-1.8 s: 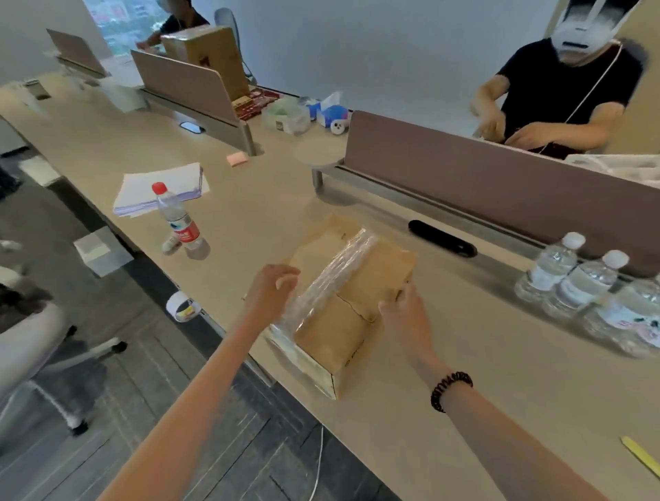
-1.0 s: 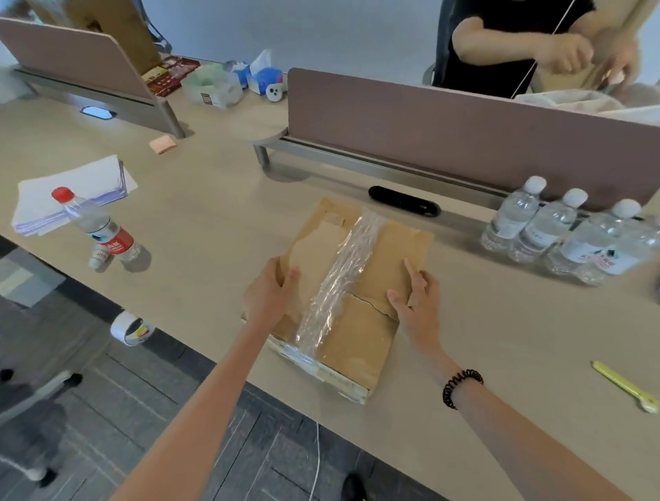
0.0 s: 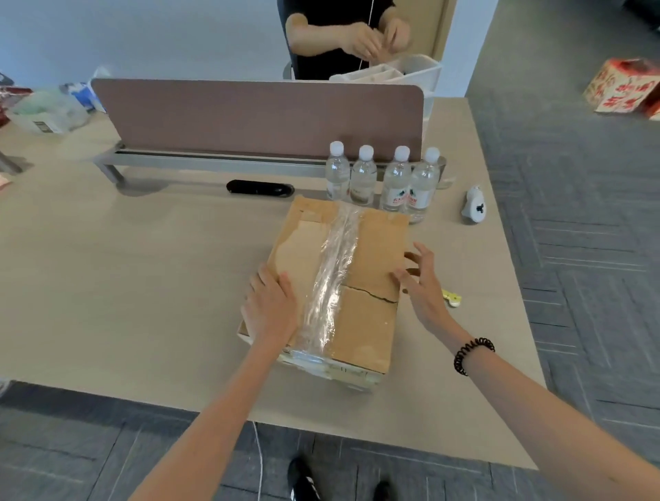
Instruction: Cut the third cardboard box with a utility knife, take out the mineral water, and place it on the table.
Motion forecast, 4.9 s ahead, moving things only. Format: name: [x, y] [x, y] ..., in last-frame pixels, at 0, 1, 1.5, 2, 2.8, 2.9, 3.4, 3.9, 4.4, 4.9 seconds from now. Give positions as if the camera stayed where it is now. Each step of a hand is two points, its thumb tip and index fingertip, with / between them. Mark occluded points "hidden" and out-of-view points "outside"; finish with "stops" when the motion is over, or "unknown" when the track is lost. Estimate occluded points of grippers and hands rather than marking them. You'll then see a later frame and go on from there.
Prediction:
brown cardboard box: [330, 289] [329, 287] [326, 292] [323, 302] [314, 305] [313, 303] [314, 299] [316, 298] [310, 296] [317, 298]
yellow utility knife: [448, 297] [430, 274] [386, 213] [358, 245] [343, 250] [340, 257] [275, 297] [263, 301] [292, 299] [312, 294]
left hand: [281, 275]/[264, 276] [279, 274]/[267, 274] [284, 256]/[280, 246] [295, 244]/[302, 231] [265, 285]/[269, 251] [261, 303]/[263, 253] [255, 324]/[252, 268] [258, 321]/[255, 269] [254, 319]/[249, 268] [257, 316]/[272, 287]
right hand: [395, 266]/[411, 244] [434, 274]/[435, 276] [392, 215]/[386, 211] [356, 241]/[351, 240] [333, 263]/[327, 253] [333, 267]/[328, 263] [264, 292]/[274, 286] [294, 312]/[276, 305] [314, 308]/[305, 305] [341, 306]/[328, 300]

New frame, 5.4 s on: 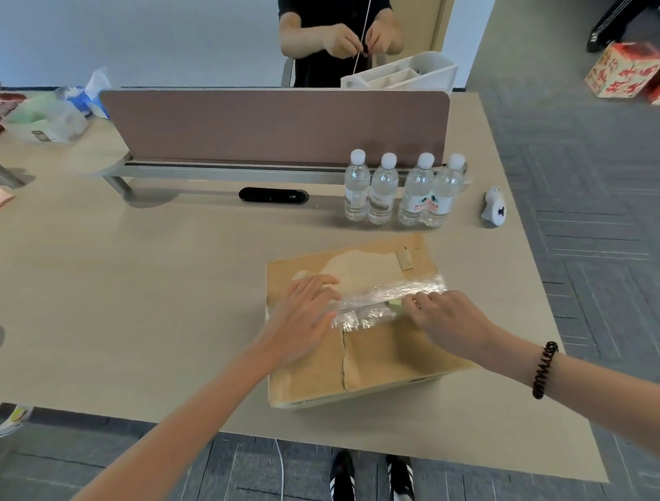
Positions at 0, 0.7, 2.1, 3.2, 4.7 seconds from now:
yellow utility knife: [397, 303] [447, 293] [462, 282] [464, 292] [469, 309]
left hand: [331, 308]/[336, 301] [413, 293]/[397, 281] [436, 287]/[421, 235] [425, 290]/[409, 249] [397, 281]/[392, 255]
right hand: [453, 323]/[431, 317] [502, 311]/[481, 306] [469, 286]/[471, 287] [471, 294]/[474, 297] [473, 315]/[474, 313]

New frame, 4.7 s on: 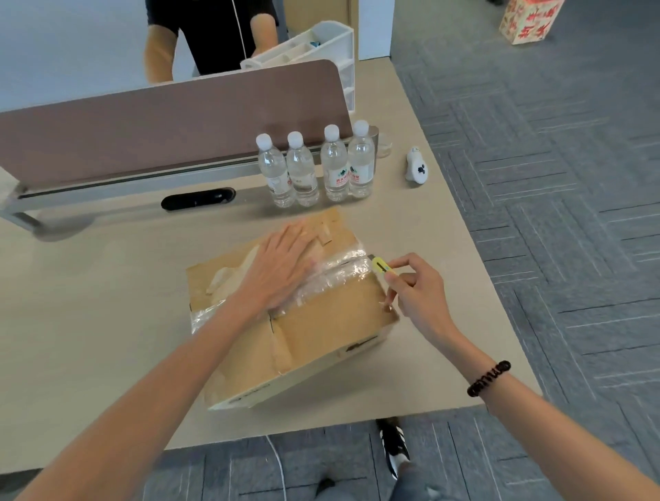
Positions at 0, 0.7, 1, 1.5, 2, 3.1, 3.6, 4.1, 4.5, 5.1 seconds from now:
brown cardboard box: [291, 308] [283, 323] [272, 318] [280, 314] [272, 325] [279, 319] [281, 317] [281, 317] [278, 323] [275, 324]
yellow utility knife: [384, 269] [314, 340] [325, 300] [328, 263] [298, 374] [283, 413] [290, 408] [328, 396] [318, 377] [285, 390]
left hand: [314, 257]/[310, 233] [202, 285]/[215, 268] [191, 315]/[199, 299] [208, 354]/[217, 347] [253, 391]/[236, 342] [256, 375]/[234, 337] stops
right hand: [388, 273]/[389, 272] [312, 345]/[312, 343] [325, 306]/[327, 301] [331, 267]/[330, 265] [314, 383]/[301, 364] [285, 426]/[286, 412] [296, 423]/[295, 411] [333, 408]/[334, 398] [324, 384]/[316, 379] [303, 382]/[286, 388]

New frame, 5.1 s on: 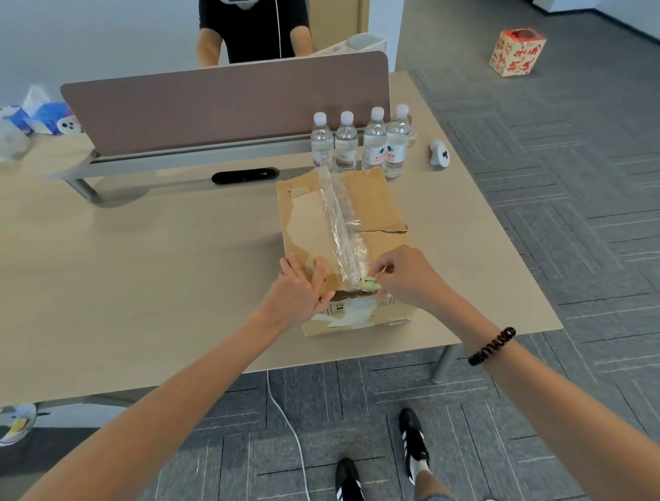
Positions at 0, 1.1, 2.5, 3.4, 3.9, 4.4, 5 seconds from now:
yellow utility knife: [371, 283] [368, 290] [349, 276] [442, 244] [453, 286] [455, 297] [455, 297]
left hand: [333, 283]/[309, 262] [333, 280]/[310, 262] [277, 283]/[283, 263] [303, 258]/[284, 257] [304, 259]/[295, 259] stops
right hand: [387, 275]/[371, 282] [385, 294]/[375, 297] [370, 265]/[352, 261] [430, 250]/[440, 244] [444, 293]/[446, 289] [433, 252]/[438, 243] [354, 237]/[364, 217]

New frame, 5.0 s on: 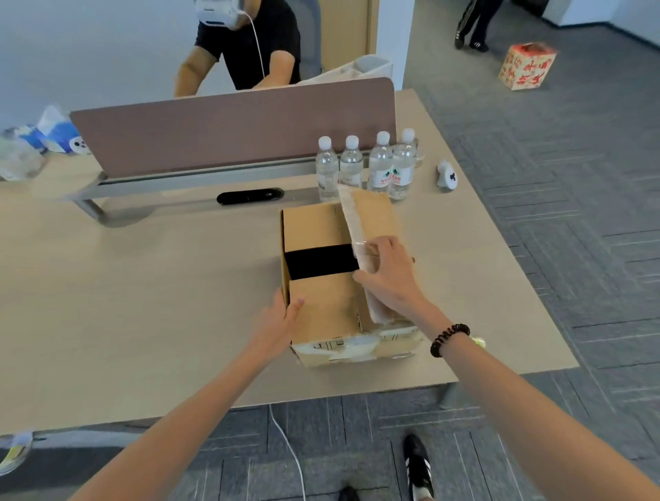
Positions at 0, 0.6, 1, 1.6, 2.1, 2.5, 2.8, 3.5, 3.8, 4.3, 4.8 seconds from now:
brown cardboard box: [351, 277] [356, 280] [354, 278] [356, 277] [354, 277] [352, 279] [353, 285] [353, 303] [352, 297] [349, 280] [351, 286]
left hand: [303, 292]/[295, 285] [299, 290]/[296, 284] [298, 291]/[297, 284] [290, 290]/[296, 286] [292, 286]/[279, 277] [307, 273]/[313, 271] [296, 258]/[311, 273] [344, 356]/[343, 330] [342, 348]/[342, 333] [337, 342]/[331, 341] [342, 350]/[338, 339]
right hand: [355, 272]/[366, 249] [467, 238]/[466, 214] [438, 266]/[443, 256] [407, 275]/[400, 280] [401, 270]/[412, 251] [394, 267]/[388, 259] [407, 244]/[398, 265] [389, 346]/[386, 316] [372, 343]/[380, 325] [375, 334]/[388, 335] [374, 343]/[390, 335]

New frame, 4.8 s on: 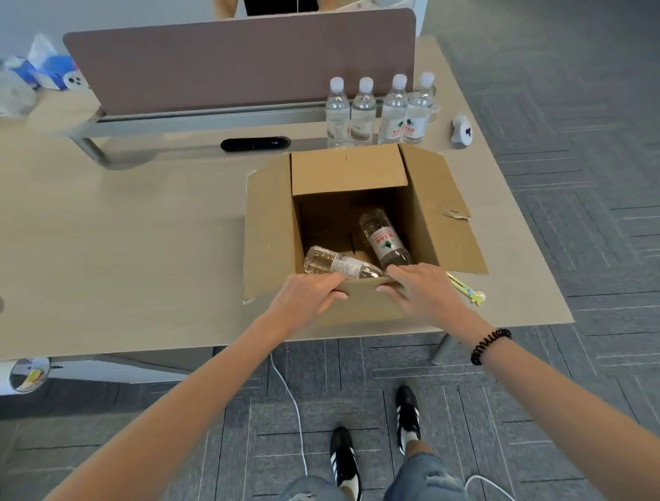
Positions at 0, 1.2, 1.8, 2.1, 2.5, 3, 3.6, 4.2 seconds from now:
brown cardboard box: [359, 229] [368, 232] [359, 220] [361, 222] [359, 221] [354, 207] stops
clear water bottle with white label: [342, 265] [342, 265] [342, 265] [342, 265] [342, 265] [342, 265] [342, 265] [356, 258]
left hand: [347, 290]/[343, 282] [319, 180]/[323, 158] [328, 155]/[326, 131] [338, 154]/[336, 147] [337, 158]/[334, 158] [333, 141]/[331, 139] [329, 140]/[326, 132] [345, 249]/[356, 224]
right hand: [379, 286]/[394, 280] [390, 176]/[376, 151] [369, 139]/[363, 125] [353, 151]/[353, 140] [358, 159]/[362, 154] [354, 145]/[354, 135] [369, 140]/[355, 124] [385, 201]/[370, 200]

